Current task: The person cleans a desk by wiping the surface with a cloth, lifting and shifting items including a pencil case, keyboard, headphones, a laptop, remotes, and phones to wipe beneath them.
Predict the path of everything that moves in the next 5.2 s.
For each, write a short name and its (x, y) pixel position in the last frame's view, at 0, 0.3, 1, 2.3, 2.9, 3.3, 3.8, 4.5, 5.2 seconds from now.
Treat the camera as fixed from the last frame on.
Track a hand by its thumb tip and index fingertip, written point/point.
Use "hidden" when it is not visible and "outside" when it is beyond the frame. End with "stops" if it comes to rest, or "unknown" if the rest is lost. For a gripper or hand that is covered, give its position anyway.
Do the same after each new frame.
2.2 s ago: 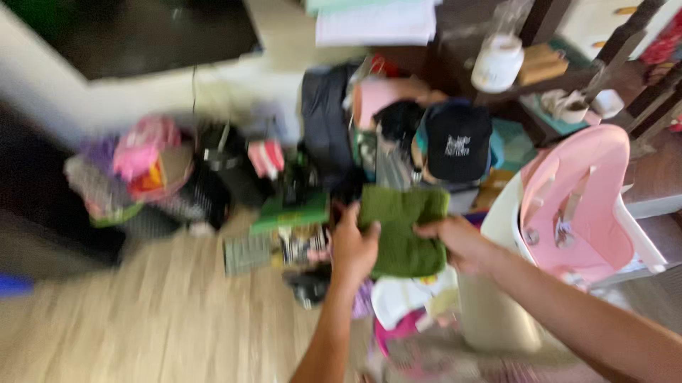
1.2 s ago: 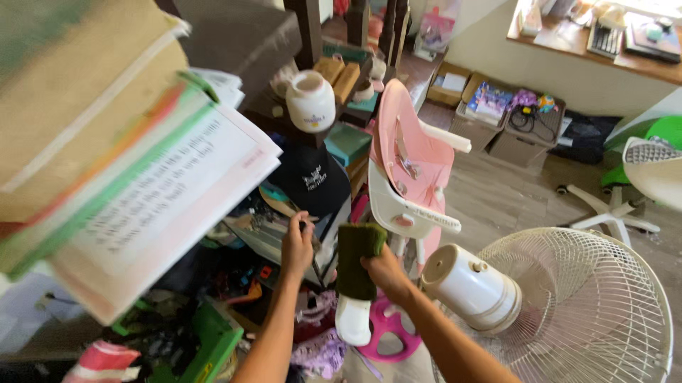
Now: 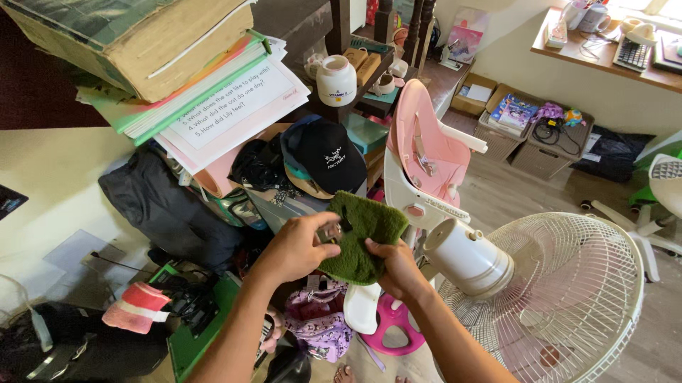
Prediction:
green cleaning cloth: (362, 236) (362, 237) (356, 244) (375, 265) (383, 253) (383, 236) (525, 289) outside outside
small dark spray bottle: (331, 231) (332, 238) (333, 231) (322, 210) (320, 204) (326, 193) hidden hidden hidden
left hand: (337, 247)/(336, 216) (333, 258)/(338, 229) (329, 248)/(337, 221) (331, 215)/(322, 193) (327, 210)/(319, 195) (349, 218)/(358, 216) (501, 255)/(507, 253) outside outside
right hand: (368, 240)/(361, 225) (366, 240)/(360, 224) (365, 246)/(357, 230) (386, 265)/(375, 259) (394, 254)/(383, 250) (406, 230)/(388, 228) (516, 306)/(492, 282) outside outside

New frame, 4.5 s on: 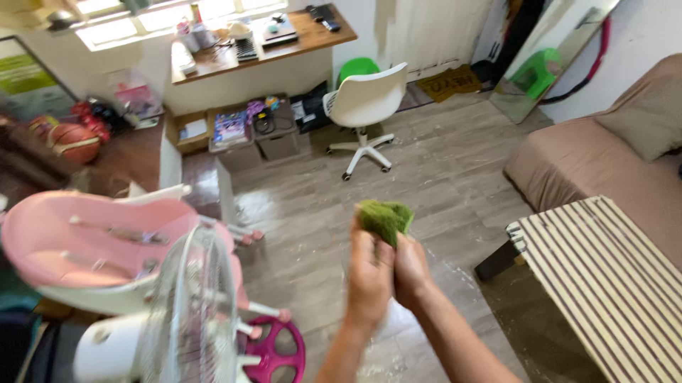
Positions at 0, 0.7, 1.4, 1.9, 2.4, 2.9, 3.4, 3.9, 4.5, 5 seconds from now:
green cleaning cloth: (385, 220) (327, 129) (312, 59) (323, 72) (346, 76) (309, 87) (320, 60) (307, 73) (297, 49) (299, 50)
left hand: (377, 230)/(378, 234) (304, 113)/(307, 118) (293, 47)/(296, 49) (282, 56)/(282, 58) (285, 62)/(285, 58) (289, 69)/(295, 61) (275, 74)/(286, 67) (272, 77)/(284, 70) (275, 81)/(284, 73) (277, 83)/(286, 74)
right hand: (391, 223)/(371, 227) (327, 119)/(325, 120) (320, 57)/(313, 62) (328, 65)/(322, 66) (348, 71)/(353, 76) (314, 80)/(317, 91) (317, 63)/(326, 60) (301, 74)/(309, 71) (294, 51)/(293, 50) (298, 53)/(292, 47)

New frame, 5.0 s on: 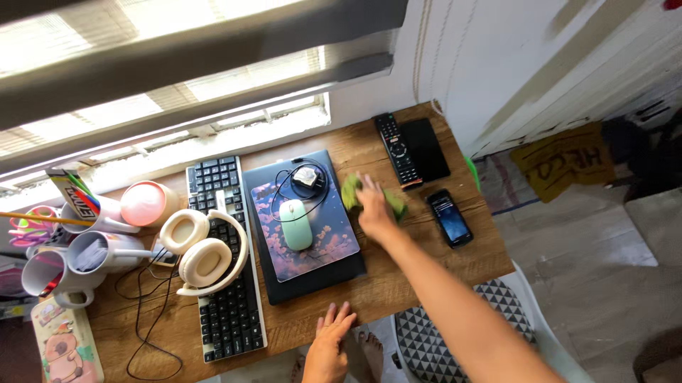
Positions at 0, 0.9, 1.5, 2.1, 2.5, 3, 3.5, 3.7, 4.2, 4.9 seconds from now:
green cleaning cloth: (371, 197) (384, 296) (279, 326) (138, 380) (165, 368) (173, 331) outside outside (76, 286) (75, 231)
cartoon capybara pencil case: (66, 343) (66, 343) (66, 343) (66, 343) (66, 343) (66, 343) (66, 343) (72, 340) (105, 320) (119, 339)
left hand: (337, 347)/(354, 315) (318, 375)/(320, 352) (292, 338)/(271, 321) (184, 380)/(150, 366) outside/(158, 369) (184, 344)/(161, 318) outside outside (77, 310)/(52, 282) (66, 253)/(54, 234)
right hand: (368, 206)/(353, 187) (374, 316)/(364, 300) (295, 357)/(281, 318) outside/(125, 371) (204, 332)/(185, 325) (217, 325)/(217, 316) outside/(54, 378) outside (124, 378)/(96, 366) outside

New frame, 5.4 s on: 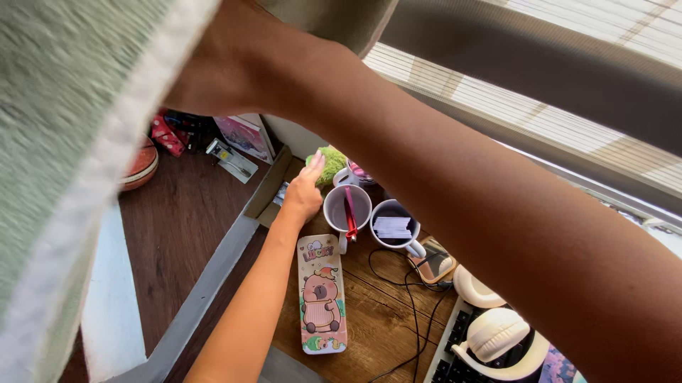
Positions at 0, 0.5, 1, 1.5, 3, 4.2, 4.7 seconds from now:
green cleaning cloth: (327, 166) (295, 195) (239, 278) (246, 298) outside outside outside
cartoon capybara pencil case: (321, 294) (321, 294) (321, 294) (319, 283) (403, 373) hidden hidden
sage green curtain: (75, 138) (72, 157) (44, 165) (82, 143) hidden hidden hidden
left hand: (314, 186)/(323, 154) (273, 214)/(296, 182) (233, 308)/(242, 267) (254, 319)/(259, 277) outside outside outside
right hand: (146, 88)/(134, 67) (213, 99)/(190, 69) (232, 178)/(191, 99) (326, 339)/(326, 287) outside outside outside

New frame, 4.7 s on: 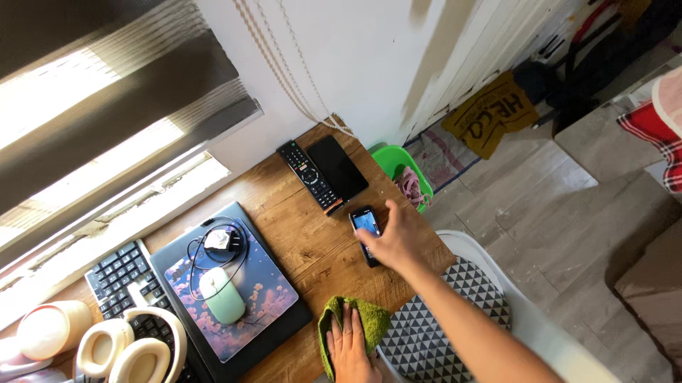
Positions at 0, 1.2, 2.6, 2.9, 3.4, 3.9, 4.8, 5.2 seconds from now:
green cleaning cloth: (353, 328) (376, 296) (429, 231) (375, 166) (342, 122) (378, 148) (284, 211) (314, 254)
small black smartphone: (369, 235) (340, 228) stops
left hand: (370, 350)/(351, 310) (400, 309)/(395, 275) (437, 245)/(436, 237) (393, 173)/(381, 147) (358, 125)/(338, 109) (374, 147)/(367, 141) (299, 220)/(277, 197) (325, 266)/(304, 244)
right hand: (366, 231)/(384, 199) (378, 227)/(392, 213) (457, 269)/(456, 248) (413, 259)/(426, 218) (406, 260)/(422, 221) (404, 260)/(422, 220) (407, 262)/(420, 222) (409, 258)/(423, 217)

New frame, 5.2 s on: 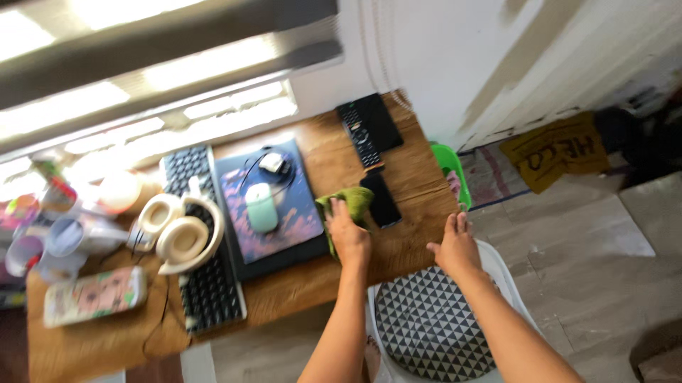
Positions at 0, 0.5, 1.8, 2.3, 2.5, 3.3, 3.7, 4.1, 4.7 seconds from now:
green cleaning cloth: (344, 211) (285, 298) (275, 324) (119, 366) (130, 328) (139, 335) (151, 334) (120, 359) (313, 282)
left hand: (350, 224)/(339, 199) (294, 318)/(287, 287) (274, 336)/(281, 313) (141, 374)/(113, 368) (151, 333)/(116, 324) (136, 356)/(136, 327) (150, 360)/(150, 327) (120, 380)/(115, 347) (314, 300)/(313, 271)
right hand: (430, 246)/(456, 213) (433, 247)/(451, 215) (388, 276)/(384, 244) (305, 298)/(300, 264) (297, 296)/(308, 261) (301, 293)/(312, 257) (305, 296)/(306, 266) (320, 303)/(310, 277) (364, 287)/(350, 265)

